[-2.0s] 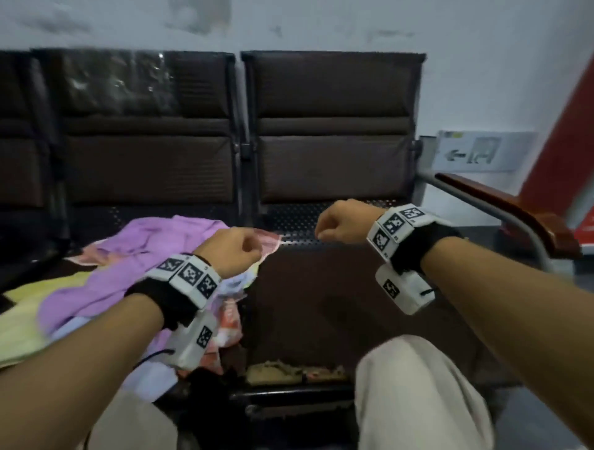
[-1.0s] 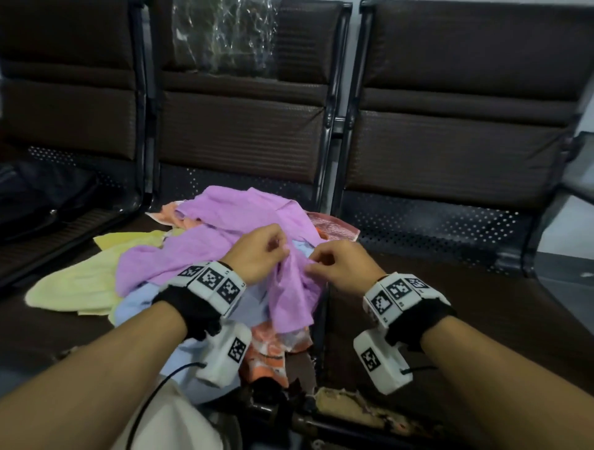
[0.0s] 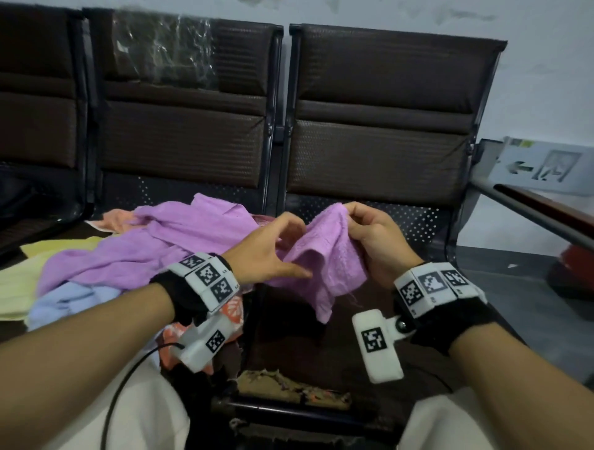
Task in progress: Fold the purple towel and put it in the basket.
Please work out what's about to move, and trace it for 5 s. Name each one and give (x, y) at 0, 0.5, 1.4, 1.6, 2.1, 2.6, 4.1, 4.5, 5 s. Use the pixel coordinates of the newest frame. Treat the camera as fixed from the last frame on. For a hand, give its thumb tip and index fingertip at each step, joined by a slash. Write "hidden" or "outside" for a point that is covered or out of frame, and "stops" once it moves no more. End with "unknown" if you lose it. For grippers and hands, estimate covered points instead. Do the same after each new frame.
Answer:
purple towel: (320, 260) (291, 283) (326, 270) (340, 280) (357, 273) (374, 287) (318, 294) (320, 286) (315, 298)
left hand: (309, 273)/(307, 236) (302, 233)/(306, 236) (279, 228)/(276, 238) (327, 221)/(331, 229) (333, 258)/(324, 243) (314, 239)/(313, 248) (304, 234)/(303, 235) (298, 240)/(305, 233) (302, 244)/(305, 240)
right hand: (336, 217)/(330, 221) (305, 252)/(315, 251) (379, 219)/(376, 232) (350, 224)/(352, 216) (378, 208)/(363, 222) (411, 219)/(402, 227) (344, 301)/(335, 281) (329, 258)/(325, 255) (311, 246)/(309, 248)

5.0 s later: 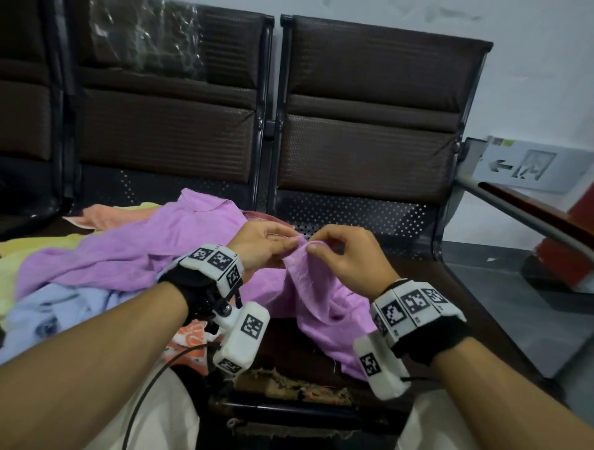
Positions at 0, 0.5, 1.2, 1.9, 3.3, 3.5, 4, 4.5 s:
purple towel: (316, 297) (318, 296) (305, 285) (300, 291) (341, 273) (333, 289) (326, 308) (311, 327)
left hand: (298, 242)/(302, 238) (312, 250)/(315, 242) (256, 220)/(270, 220) (240, 219)/(258, 224) (230, 128)/(241, 116) (242, 170)/(256, 162) (274, 207)/(285, 200) (287, 238)/(295, 234)
right hand: (309, 244)/(307, 247) (317, 239)/(314, 243) (338, 288)/(371, 295) (381, 298)/(387, 287) (501, 135)/(499, 134) (450, 187)/(449, 186) (384, 225)/(383, 223) (326, 273)/(327, 270)

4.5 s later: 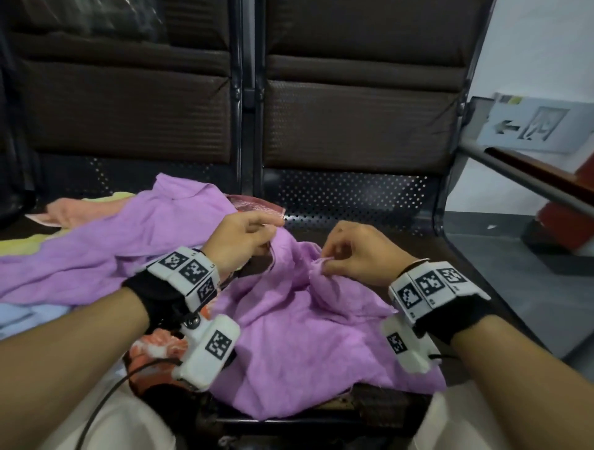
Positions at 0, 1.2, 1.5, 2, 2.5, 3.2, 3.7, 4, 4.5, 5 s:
purple towel: (306, 329) (303, 335) (300, 332) (305, 323) (349, 227) (335, 312) (325, 348) (320, 316) (316, 322) (323, 328)
left hand: (274, 229)/(283, 223) (269, 244)/(284, 228) (261, 242)/(281, 227) (255, 220)/(269, 214) (226, 60)/(252, 60) (266, 254)/(292, 246) (272, 291)/(289, 285) (280, 252)/(290, 248) (304, 313)/(308, 308) (280, 340)/(289, 339)
right hand: (320, 267)/(321, 263) (332, 283)/(349, 280) (345, 257)/(334, 239) (373, 220)/(367, 212) (415, 27)/(425, 56) (392, 290)/(385, 277) (368, 311)/(366, 311) (353, 272)/(357, 269) (351, 376)/(335, 333) (364, 389)/(350, 343)

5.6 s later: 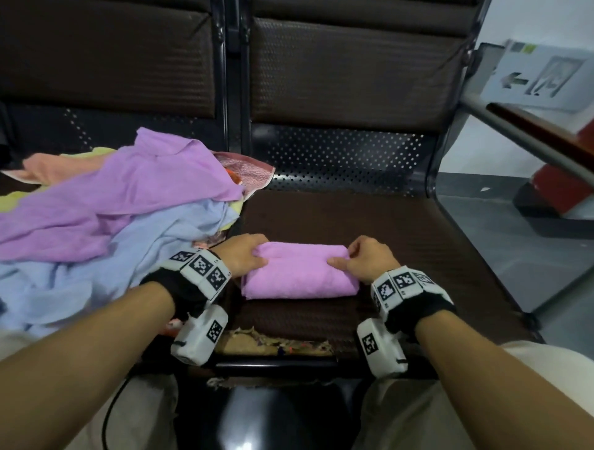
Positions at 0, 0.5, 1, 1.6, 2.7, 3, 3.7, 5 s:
purple towel: (300, 270) (297, 271) outside outside outside outside hidden hidden
purple towel: (121, 195) (121, 195) (121, 195) (121, 195) (121, 195) (121, 195) (97, 190) (273, 236)
left hand: (266, 260)/(265, 251) (293, 296)/(300, 206) (560, 370)/(548, 332) outside (584, 335)/(586, 343) (369, 212)/(379, 217) (115, 220)/(107, 196) (266, 193)/(265, 208)
right hand: (327, 258)/(348, 255) (314, 271)/(329, 242) outside outside outside/(582, 356) (428, 214)/(418, 213) (174, 221)/(173, 200) (342, 152)/(342, 160)

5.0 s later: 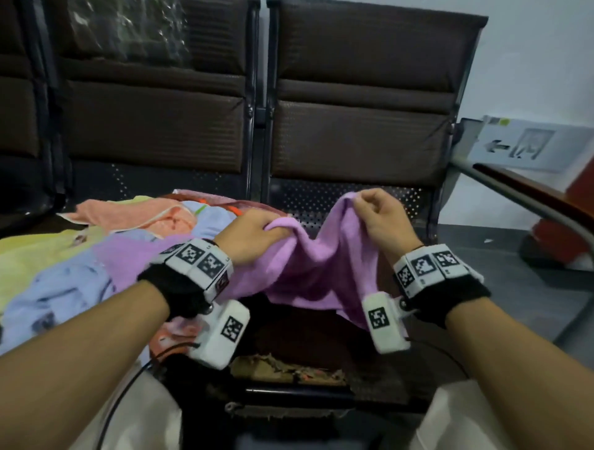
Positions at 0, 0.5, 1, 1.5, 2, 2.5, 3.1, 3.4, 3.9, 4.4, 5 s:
purple towel: (292, 264) (293, 281) (293, 282) (287, 277) (301, 263) (273, 268) (266, 274) (271, 274) (265, 264) (266, 274) (277, 274)
left hand: (288, 228)/(286, 241) (286, 292)/(281, 281) (285, 277)/(276, 279) (285, 257)/(279, 257) (287, 219)/(281, 218) (245, 194)/(256, 205) (280, 231)/(285, 241) (290, 230)/(295, 242) (241, 204)/(247, 217) (210, 187)/(223, 204) (217, 191)/(220, 200)
right hand: (350, 196)/(351, 202) (338, 305)/(349, 297) (337, 250)/(334, 250) (319, 231)/(329, 246) (350, 202)/(349, 210) (326, 246)/(322, 243) (288, 232)/(292, 234) (284, 237)/(294, 239) (313, 274)/(340, 272) (362, 265)/(364, 261) (388, 210)/(387, 218)

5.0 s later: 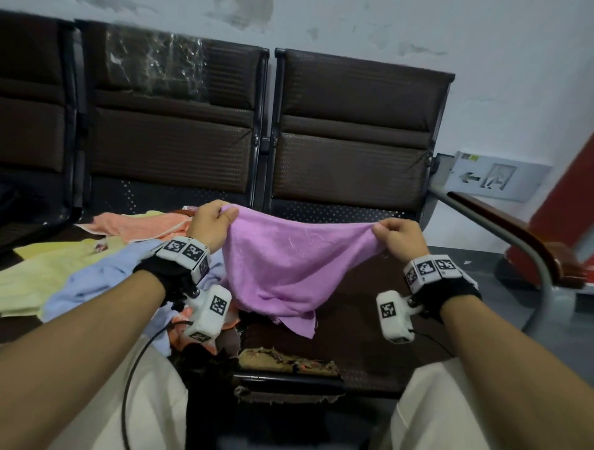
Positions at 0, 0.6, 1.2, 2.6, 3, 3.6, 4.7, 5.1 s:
purple towel: (292, 264) (309, 259) (296, 306) (291, 335) (291, 333) (290, 328) (320, 231) (330, 242)
left hand: (234, 208)/(236, 215) (225, 140)/(229, 163) (245, 206)/(244, 221) (298, 255)/(304, 259) (305, 249)/(303, 263) (281, 256)/(279, 260) (266, 127)/(276, 138) (291, 127)/(293, 135)
right hand: (373, 228)/(372, 234) (417, 163)/(421, 166) (373, 248)/(371, 245) (299, 262)/(308, 256) (299, 264)/(313, 253) (328, 272)/(324, 251) (368, 139)/(379, 146) (373, 136)/(374, 137)

